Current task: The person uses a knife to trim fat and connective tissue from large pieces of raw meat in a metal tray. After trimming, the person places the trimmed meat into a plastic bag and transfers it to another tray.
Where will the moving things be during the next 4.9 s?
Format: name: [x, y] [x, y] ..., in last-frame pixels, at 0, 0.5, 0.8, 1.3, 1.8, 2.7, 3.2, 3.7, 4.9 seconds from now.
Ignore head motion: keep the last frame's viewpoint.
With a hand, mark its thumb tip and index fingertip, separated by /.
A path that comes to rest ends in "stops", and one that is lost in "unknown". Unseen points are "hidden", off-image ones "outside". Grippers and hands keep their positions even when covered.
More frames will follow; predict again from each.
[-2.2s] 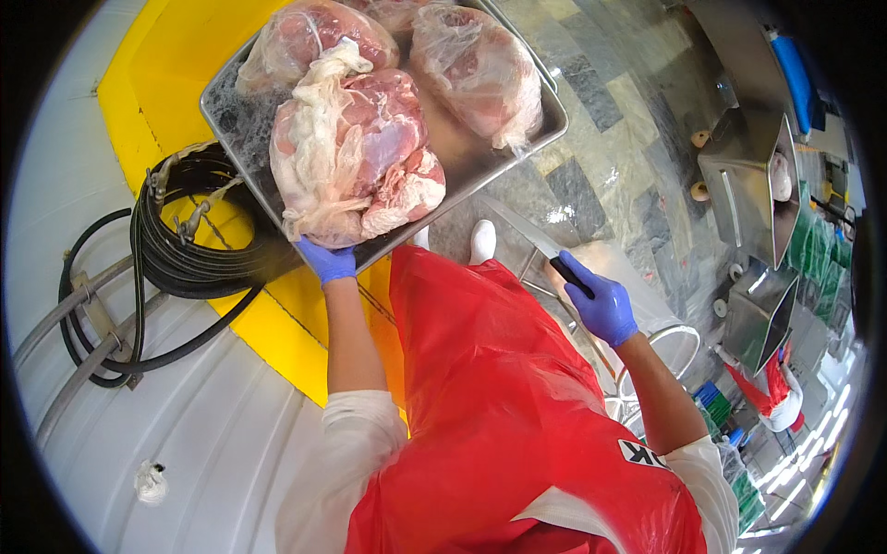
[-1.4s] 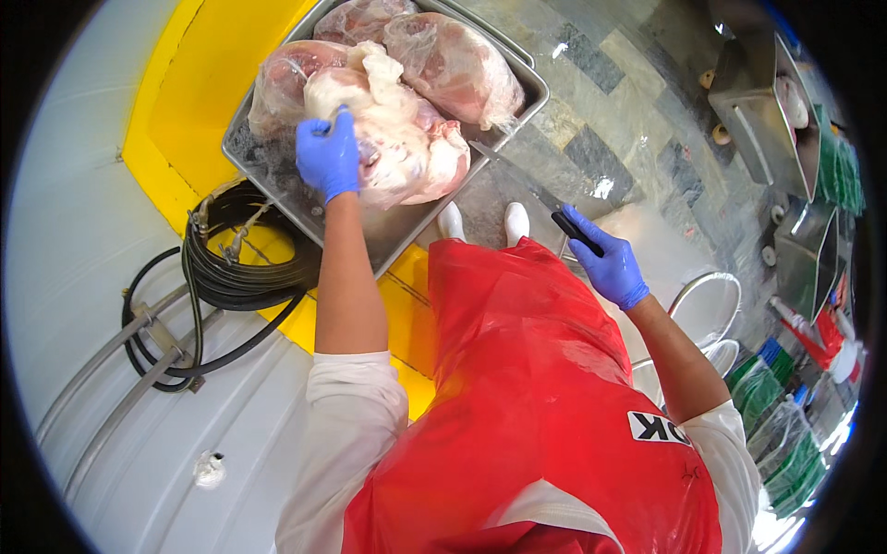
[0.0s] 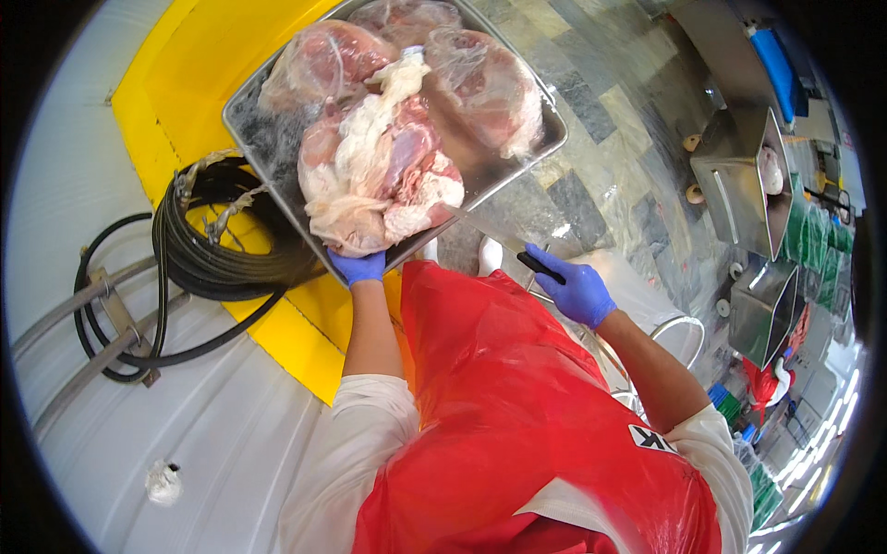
black-handled knife: [513, 248] [564, 247] [565, 226] [518, 184] [456, 77] [543, 170] [475, 104] [514, 114] [553, 187]
large raw meat leg with pale skin: [380, 166] [381, 155] [392, 103] [386, 124] [393, 130] [412, 163] [400, 177] [414, 188] [377, 165]
crumpled clear plastic meat bag: [364, 136] [358, 114] [378, 58] [374, 65] [385, 62] [379, 108] [367, 150] [391, 155] [397, 160]
left hand: [328, 232]/[342, 206] [308, 195]/[325, 183] [377, 90]/[317, 100] [349, 115]/[314, 113] [381, 68]/[355, 56] [363, 141]/[353, 132] [384, 220]/[366, 207] [431, 196]/[404, 206] [342, 232]/[344, 225]
right hand: [541, 280]/[533, 248] [586, 295]/[588, 268] [589, 275]/[591, 242] [555, 233]/[551, 196] [502, 105]/[482, 81] [584, 213]/[574, 177] [550, 132]/[515, 98] [575, 111]/[544, 102] [597, 199]/[573, 181]

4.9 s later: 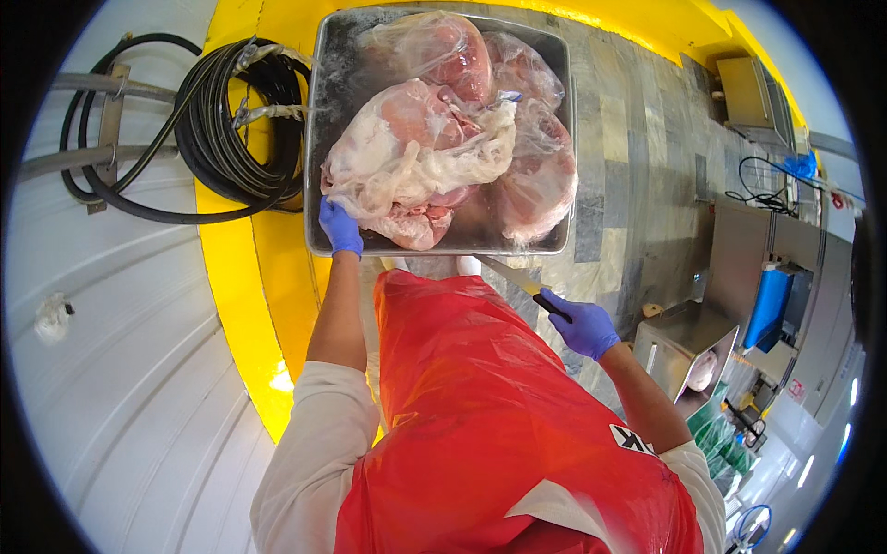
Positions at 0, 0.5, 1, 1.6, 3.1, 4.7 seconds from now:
black-handled knife: [527, 285] [551, 270] [554, 241] [547, 145] [519, 125] [510, 164]
large raw meat leg with pale skin: [405, 163] [416, 142] [434, 116] [424, 121] [427, 142] [426, 145]
crumpled clear plastic meat bag: [423, 172] [437, 95] [444, 67] [421, 75] [413, 99] [414, 99]
left hand: [335, 195]/[342, 190] [406, 69]/[409, 75] [413, 45]/[414, 50] [379, 53]/[374, 54] [371, 85]/[371, 74] [375, 84]/[376, 81]
right hand: [552, 317]/[545, 291] [569, 323]/[574, 291] [578, 295]/[580, 261] [588, 192]/[570, 159] [582, 159]/[548, 126] [540, 207]/[527, 173]

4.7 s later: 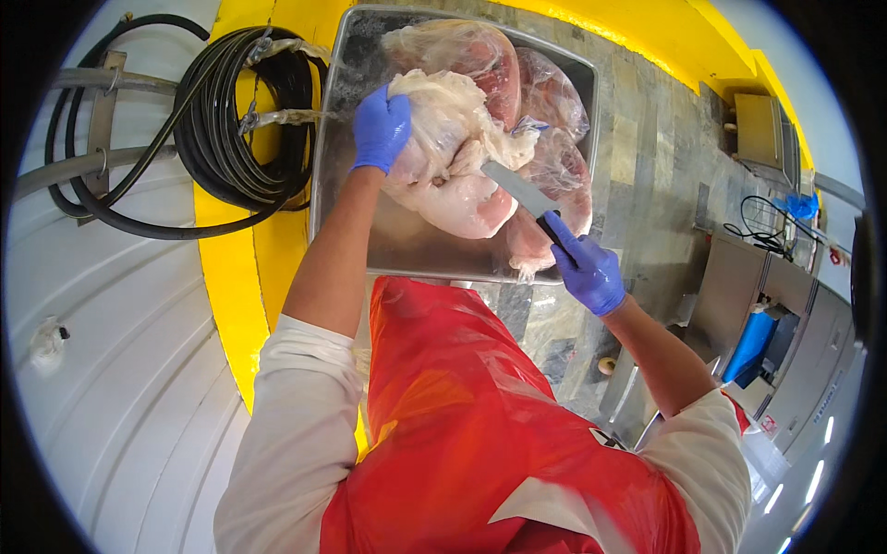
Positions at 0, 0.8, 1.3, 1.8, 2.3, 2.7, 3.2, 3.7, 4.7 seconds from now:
black-handled knife: [534, 202] [534, 206] [514, 202] [562, 226] [541, 194] [506, 204] [567, 221] [550, 183] [559, 226]
left hand: [402, 95]/[401, 89] [407, 96]/[402, 88] [397, 77]/[395, 73] [402, 77]/[400, 74] [403, 81]/[401, 77] [377, 83]/[377, 79] [385, 78]/[382, 77] stops
right hand: [556, 249]/[551, 216] [554, 249]/[547, 214] [518, 247]/[526, 222] [594, 285]/[590, 246] [582, 236]/[567, 203] [528, 250]/[527, 219] [605, 279]/[599, 236] [590, 226]/[575, 190] [588, 281]/[586, 242]

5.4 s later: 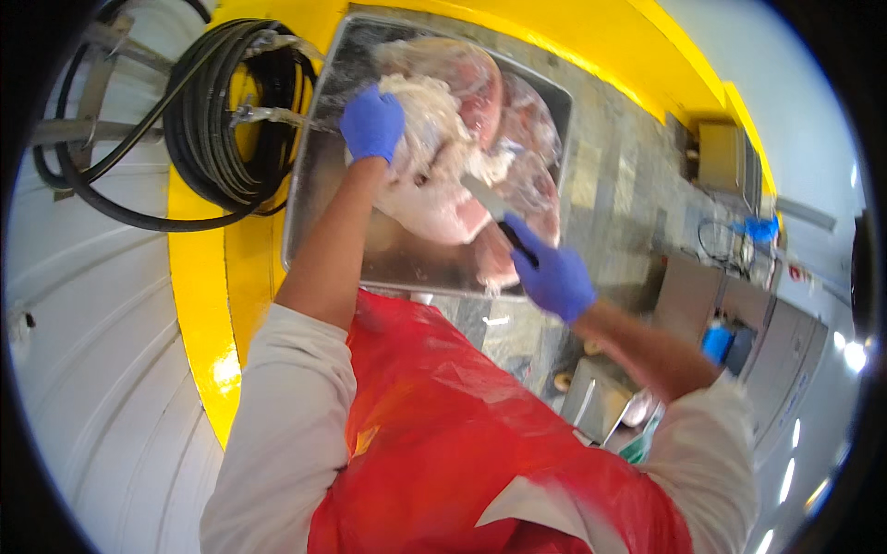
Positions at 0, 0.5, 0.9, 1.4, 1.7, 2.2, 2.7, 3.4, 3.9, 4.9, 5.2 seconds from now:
black-handled knife: [499, 212] [490, 231] [489, 230] [502, 225] [559, 241] [508, 194] [492, 228] [488, 230] [469, 221] [498, 212] [481, 226]
crumpled clear plastic meat bag: [427, 118] [431, 122] [429, 121] [435, 115] [445, 120] [439, 120] [434, 119] [428, 119] [419, 110] [422, 116] [413, 114]
left hand: [385, 91]/[379, 94] [389, 94]/[381, 95] [382, 92]/[376, 93] [393, 83]/[386, 85] [405, 90]/[396, 91] [404, 95]/[396, 96] [391, 92]/[384, 94] [371, 93]/[366, 88] [369, 82]/[365, 81] [377, 90]/[370, 92] [367, 89]/[361, 90]
right hand: [520, 254]/[511, 218] [492, 275]/[502, 247] [496, 276]/[503, 248] [507, 265]/[514, 237] [582, 291]/[582, 256] [539, 226]/[522, 199] [497, 276]/[503, 248] [494, 274]/[512, 244] [468, 261]/[484, 245] [539, 257]/[546, 242] [496, 268]/[509, 253]

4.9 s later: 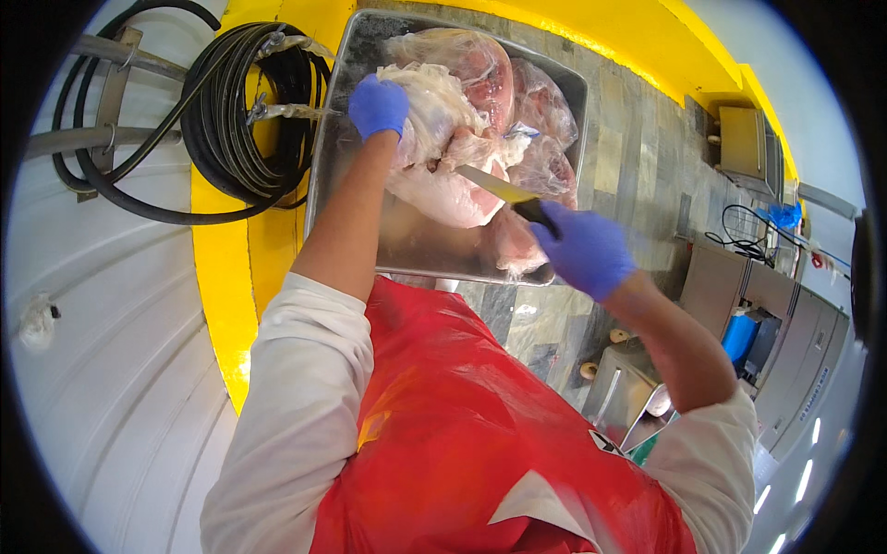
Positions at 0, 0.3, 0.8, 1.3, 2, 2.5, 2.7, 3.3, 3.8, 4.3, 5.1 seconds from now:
black-handled knife: [510, 194] [497, 210] [485, 220] [543, 185] [514, 198] [517, 202] [491, 206] [489, 210] [497, 219] stops
large raw meat leg with pale skin: [441, 161] [435, 159] [434, 159] [443, 160] [447, 162] [428, 158] [421, 156] [424, 157] [443, 162] [430, 165] [434, 166]
crumpled clear plastic meat bag: [434, 105] [426, 103] [421, 102] [429, 104] [441, 106] [420, 102] [410, 99] [414, 97] [481, 101] [429, 92] [434, 98]
left hand: [388, 83]/[381, 84] [378, 82]/[373, 83] [372, 82]/[366, 88] [381, 83]/[376, 84] [392, 79]/[387, 81] [360, 79]/[357, 80] [353, 81]/[351, 84] [365, 78]/[360, 73] [460, 99]/[455, 96] [374, 44]/[376, 48] [415, 149]/[414, 142]
right hand: [552, 237]/[560, 224] [513, 251]/[526, 237] [492, 266]/[507, 258] [582, 223]/[588, 201] [526, 236]/[542, 232] [538, 241]/[549, 229] [500, 249]/[515, 240] [495, 257]/[511, 255] [506, 267]/[523, 261] [512, 265]/[529, 259] [511, 260]/[526, 257]

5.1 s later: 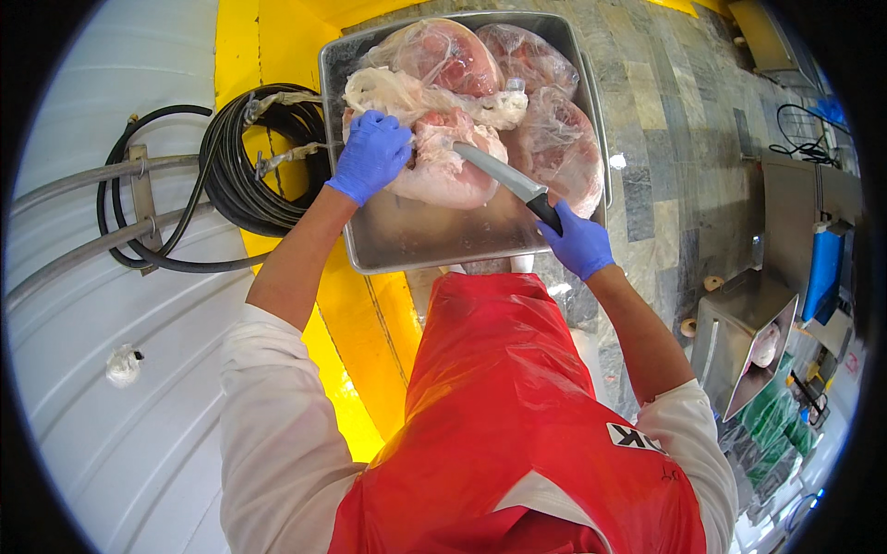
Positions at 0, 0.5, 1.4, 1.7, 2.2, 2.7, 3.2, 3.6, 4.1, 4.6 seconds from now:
black-handled knife: [516, 181] [526, 181] [439, 80] [468, 78] [462, 92] [455, 108] [460, 96] [478, 92] [505, 64] [581, 95]
large raw meat leg with pale skin: [430, 157] [425, 151] [425, 162] [428, 161] [428, 165] [432, 171] [435, 167] [441, 168] [434, 163] [444, 131]
crumpled clear plastic meat bag: [402, 97] [416, 95] [403, 113] [393, 107] [408, 100] [413, 106] [418, 86] [417, 112] [405, 108] [518, 138]
left hand: [406, 148]/[401, 142] [398, 95]/[388, 106] [388, 105]/[385, 105] [343, 107]/[351, 113] [380, 111]/[371, 110] [360, 125]/[361, 121] [400, 101]/[383, 79] [415, 153]/[393, 130] [393, 133]/[376, 113] [416, 41]/[417, 37]
right hand: [541, 224]/[558, 216] [549, 235]/[565, 228] [424, 146]/[460, 126] [452, 142]/[482, 133] [445, 156]/[475, 139] [439, 179]/[467, 159] [434, 167]/[465, 152] [463, 144]/[484, 131] [504, 96]/[506, 95] [551, 149]/[550, 156]

